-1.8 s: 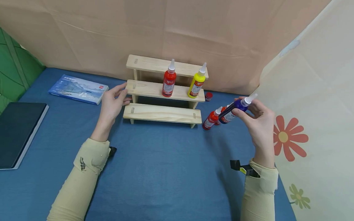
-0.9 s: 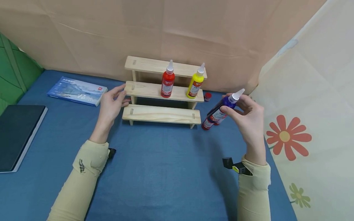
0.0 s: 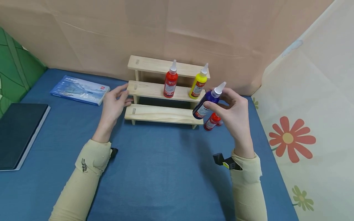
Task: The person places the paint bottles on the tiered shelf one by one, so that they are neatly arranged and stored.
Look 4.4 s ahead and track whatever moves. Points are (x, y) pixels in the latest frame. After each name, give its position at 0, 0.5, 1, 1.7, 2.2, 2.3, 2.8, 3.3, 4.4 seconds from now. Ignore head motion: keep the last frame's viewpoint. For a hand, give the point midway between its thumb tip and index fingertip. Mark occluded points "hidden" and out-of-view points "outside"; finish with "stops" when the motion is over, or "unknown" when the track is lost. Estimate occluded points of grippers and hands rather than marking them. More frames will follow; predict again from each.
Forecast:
dark blue paint bottle: (207, 104) (196, 100) (186, 97) (174, 94) (167, 91) (165, 90) (158, 83) (152, 78) (144, 75)
right hand: (207, 95) (195, 92) (184, 90) (172, 85) (164, 83) (162, 82) (154, 73) (147, 70) (138, 67)

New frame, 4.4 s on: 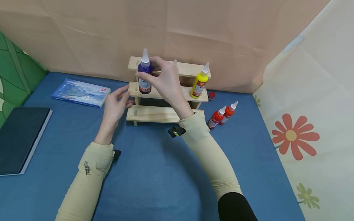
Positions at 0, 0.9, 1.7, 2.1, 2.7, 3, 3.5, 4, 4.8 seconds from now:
right hand: (138, 68) (135, 68) (133, 69) (132, 70) (132, 70) (133, 66) (140, 64) (157, 71) (190, 73)

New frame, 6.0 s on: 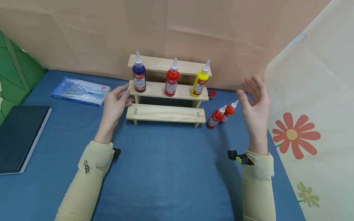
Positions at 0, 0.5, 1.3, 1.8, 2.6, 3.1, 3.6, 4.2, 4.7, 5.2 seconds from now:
orange paint bottle: (228, 112) (228, 112) (228, 112) (229, 111) (230, 111) (234, 110) (242, 108) (247, 108) (248, 106) (243, 106)
right hand: (242, 82) (242, 95) (233, 105) (228, 107) (227, 109) (232, 106) (240, 102) (247, 99) (248, 97) (244, 96)

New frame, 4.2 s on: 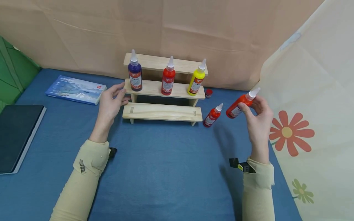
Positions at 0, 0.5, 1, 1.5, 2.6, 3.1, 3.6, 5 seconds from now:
orange paint bottle: (241, 105) (242, 103) (237, 102) (230, 102) (213, 99) (204, 101) (199, 105) (197, 107)
right hand: (243, 98) (244, 96) (239, 94) (231, 95) (214, 92) (204, 95) (197, 98) (196, 100)

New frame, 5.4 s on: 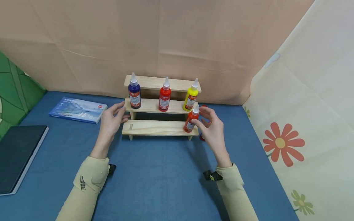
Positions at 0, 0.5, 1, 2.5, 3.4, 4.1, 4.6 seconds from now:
red paint bottle: (203, 136) (203, 136) (203, 136) (209, 130) (211, 130) stops
right hand: (194, 113) (202, 112) (213, 114) (206, 123) stops

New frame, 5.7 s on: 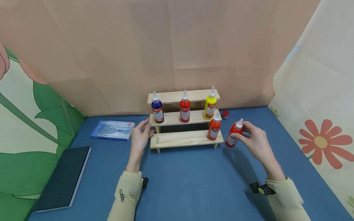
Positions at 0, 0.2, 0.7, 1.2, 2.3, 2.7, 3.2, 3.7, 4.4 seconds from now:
red paint bottle: (235, 134) (234, 134) (231, 136) (228, 136) (217, 137) (213, 136) (205, 134) (201, 131) (193, 131)
right hand: (230, 128) (230, 129) (228, 130) (224, 132) (213, 133) (209, 132) (202, 130) (198, 127) (189, 127)

